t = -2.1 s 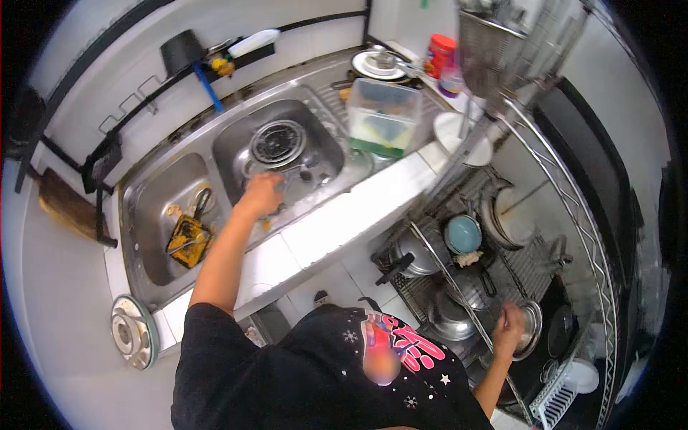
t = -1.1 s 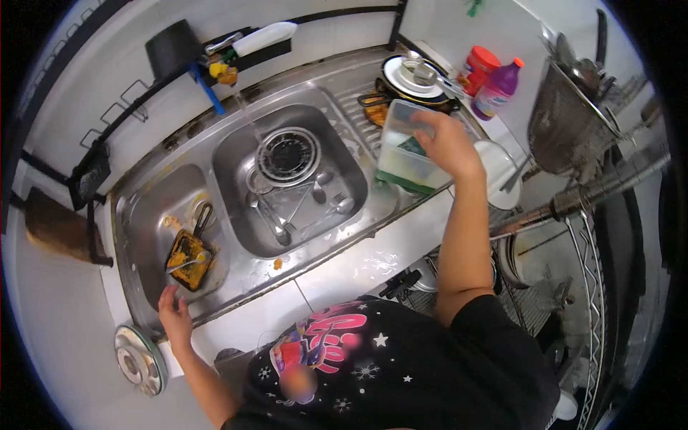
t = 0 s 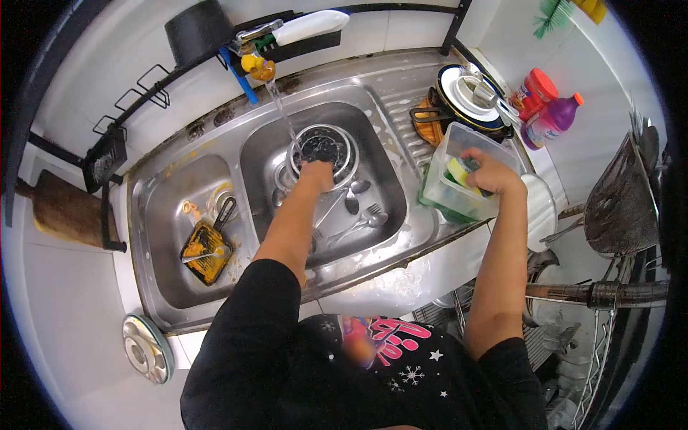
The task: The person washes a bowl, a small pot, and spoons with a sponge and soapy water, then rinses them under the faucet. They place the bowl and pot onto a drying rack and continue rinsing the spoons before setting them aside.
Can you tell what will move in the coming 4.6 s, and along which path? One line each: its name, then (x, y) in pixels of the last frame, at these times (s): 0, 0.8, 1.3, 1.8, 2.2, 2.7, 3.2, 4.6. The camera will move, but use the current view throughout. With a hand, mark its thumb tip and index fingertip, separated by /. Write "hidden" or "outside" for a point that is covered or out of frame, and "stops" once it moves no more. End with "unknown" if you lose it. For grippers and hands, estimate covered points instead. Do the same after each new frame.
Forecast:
yellow and green sponge: (460, 170) (458, 169) (459, 169) (460, 171) (487, 141) (294, 172) (311, 146) (291, 186)
large steel bowl: (324, 156) (324, 156) (324, 156) (325, 158) (342, 161) (328, 168) (340, 183) (300, 171)
small steel bowl: (323, 152) (283, 163) (318, 224) (327, 240) stops
small black bowl: (323, 149) (319, 185) (316, 216) (327, 232) stops
left hand: (327, 177)/(328, 170) (260, 157)/(270, 161) (328, 232)/(318, 231) (330, 192)/(328, 182) (326, 170)/(324, 171) (313, 185)/(322, 177) (301, 180)/(312, 179) (277, 176)/(285, 167)
right hand: (472, 184)/(466, 158) (472, 184)/(463, 157) (470, 184)/(463, 157) (476, 185)/(466, 158) (496, 157)/(491, 114) (305, 185)/(294, 167) (317, 154)/(315, 140) (303, 199)/(304, 165)

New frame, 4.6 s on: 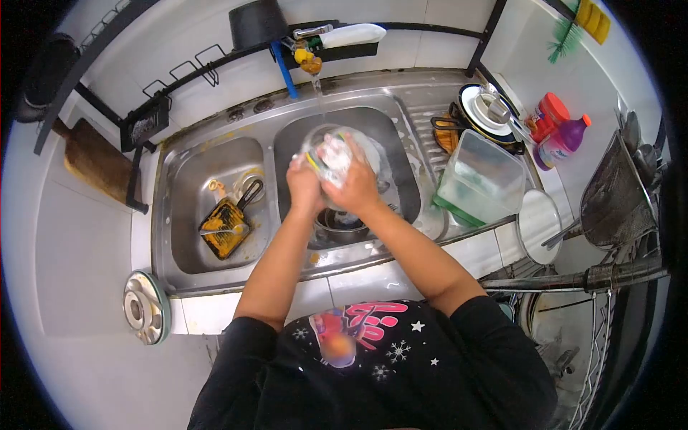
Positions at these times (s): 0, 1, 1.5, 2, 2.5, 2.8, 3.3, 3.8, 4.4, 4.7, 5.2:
yellow and green sponge: (323, 160) (352, 126) (327, 169) (330, 160) (320, 188) (313, 186) (364, 174) (397, 97) (366, 118) (344, 198) (348, 201)
large steel bowl: (328, 161) (338, 170) (341, 177) (353, 181) (342, 171) (331, 171) (351, 139) (408, 87) (418, 87) stops
small steel bowl: (343, 225) (343, 225) (343, 225) (343, 225) (343, 225) (343, 225) (343, 225) (343, 217) (343, 192) (342, 190) (359, 174)
small black bowl: (343, 219) (343, 219) (343, 219) (343, 219) (343, 219) (343, 219) (343, 219) (345, 213) (346, 192) (314, 158) (305, 165)
left hand: (310, 155)/(318, 149) (296, 163)/(318, 166) (313, 188)/(314, 173) (323, 193)/(322, 164) (313, 183)/(307, 159) (306, 183)/(302, 158) (316, 144)/(318, 135) (324, 233)/(336, 226) (341, 194)/(338, 198) (311, 168)/(307, 163) (324, 182)/(312, 176)
right hand: (331, 174)/(337, 145) (351, 140)/(363, 121) (333, 176)/(338, 166) (336, 178)/(319, 161) (320, 199)/(315, 175) (322, 205)/(321, 185) (375, 171)/(367, 163) (406, 101)/(408, 97) (364, 128)/(373, 113) (349, 200)/(343, 182) (356, 206)/(352, 194)

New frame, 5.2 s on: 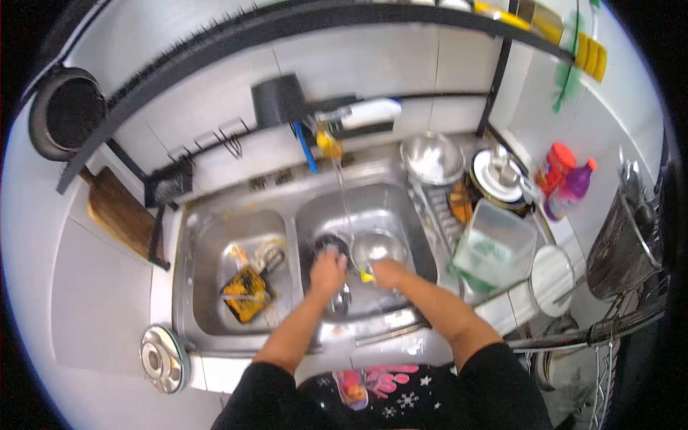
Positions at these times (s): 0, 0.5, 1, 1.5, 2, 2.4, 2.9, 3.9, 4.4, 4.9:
yellow and green sponge: (368, 275) (357, 282) (352, 272) (342, 258) (343, 278) (347, 278) (384, 221) (363, 220) (379, 232) (396, 221)
small steel bowl: (378, 252) (366, 257) (363, 246) (365, 254) (349, 249) (359, 256) (355, 249) (346, 247) (421, 153) (433, 158)
left hand: (345, 259)/(333, 252) (348, 266)/(350, 256) (345, 265)/(348, 263) (350, 276)/(355, 265) (329, 253)/(326, 241) (340, 251)/(343, 249) (334, 245)/(339, 236) (322, 236)/(335, 232) (421, 183)/(423, 176) (372, 197)/(374, 188)
right hand: (375, 281)/(372, 269) (366, 289)/(366, 278) (366, 283)/(362, 269) (343, 268)/(341, 248) (351, 285)/(347, 263) (360, 296)/(348, 269) (384, 216)/(378, 221) (363, 231)/(368, 216) (392, 217)/(379, 214) (411, 215)/(399, 213)

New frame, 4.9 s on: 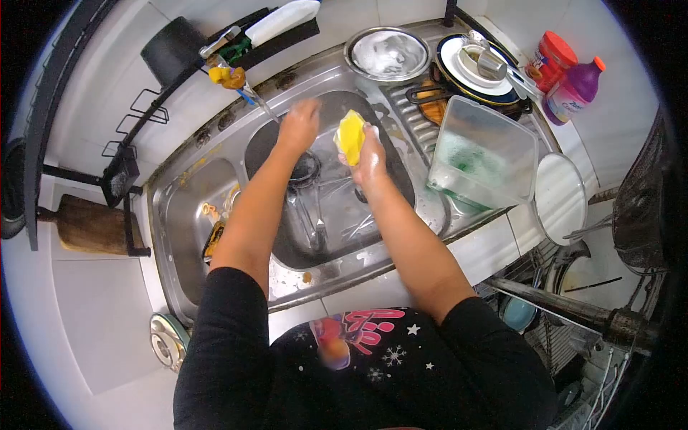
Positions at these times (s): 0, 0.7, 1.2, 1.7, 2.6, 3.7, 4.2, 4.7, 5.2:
yellow and green sponge: (350, 137) (304, 168) (286, 178) (296, 133) (316, 133) (311, 187) (301, 168) (330, 196) (376, 231)
small black bowl: (303, 169) (308, 164) (316, 168) (304, 170) (301, 170) (309, 172) (309, 178) (322, 175) (309, 141)
left hand: (316, 115)/(317, 104) (305, 164)/(307, 158) (288, 171)/(297, 162) (261, 172)/(279, 165) (263, 176)/(284, 158) (280, 166)/(286, 159) (286, 174)/(289, 169) (297, 167)/(300, 165) (292, 134)/(288, 132)
right hand: (367, 126)/(352, 127) (307, 173)/(294, 158) (293, 190)/(287, 177) (289, 141)/(294, 134) (325, 143)/(316, 145) (314, 194)/(308, 188) (296, 186)/(299, 177) (335, 212)/(333, 197) (320, 175)/(313, 163)

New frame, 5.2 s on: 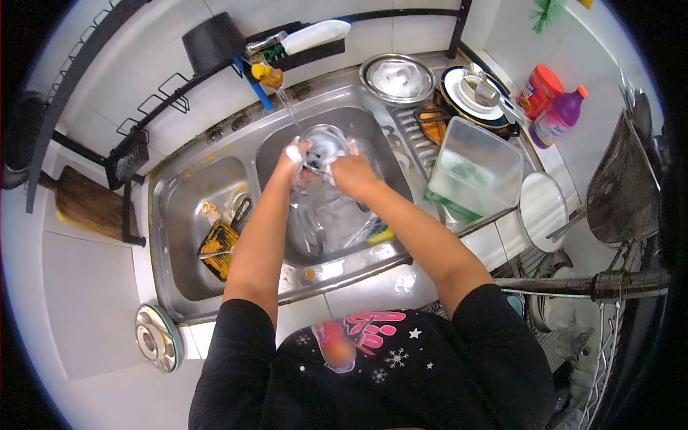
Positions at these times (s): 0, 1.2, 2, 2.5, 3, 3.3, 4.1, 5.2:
small black bowl: (321, 148) (305, 133) (290, 145) (310, 149) (309, 129) (311, 133) (302, 136) outside
left hand: (309, 139)/(302, 138) (282, 121)/(303, 118) (265, 150)/(287, 137) (303, 152)/(307, 156) (298, 129)/(306, 129) (294, 135)/(286, 124) (288, 135)/(298, 140) unknown
right hand: (332, 178)/(327, 167) (316, 110)/(309, 116) (287, 115)/(292, 119) (310, 132)/(303, 126) (325, 121)/(324, 113) (320, 138)/(317, 131) (319, 138)/(318, 131) (331, 169)/(327, 168)

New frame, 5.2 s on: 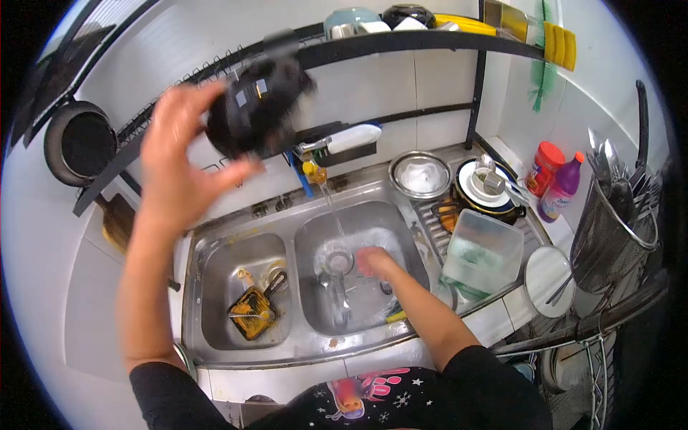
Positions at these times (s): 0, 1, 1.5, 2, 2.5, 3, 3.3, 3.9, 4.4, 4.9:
large steel bowl: (420, 175) (420, 175) (420, 175) (391, 200) (349, 219) (343, 231) (334, 239) (343, 247) (344, 242) (331, 245)
small steel bowl: (420, 174) (420, 174) (420, 174) (389, 198) hidden hidden hidden hidden (345, 231) (334, 238)
small black bowl: (258, 107) (299, 33) (299, 33) (299, 33) (299, 33) hidden hidden hidden hidden hidden
left hand: (256, 162)/(229, 85) (285, 3)/outside (407, 199)/(417, 183) (387, 203)/(383, 205) (324, 207)/(329, 215) (305, 230)/(317, 231) (300, 243)/(314, 242) (315, 222)/(335, 239) (321, 241)/(317, 234) (312, 238)/(311, 237)
right hand: (360, 255)/(357, 254) (358, 255)/(355, 257) (357, 251)/(354, 252) (369, 244)/(366, 242) (377, 244)/(376, 244) (373, 234)/(364, 234) (364, 218)/(357, 225) (344, 236)/(352, 237) (340, 264)/(347, 261) (338, 240)/(339, 238)

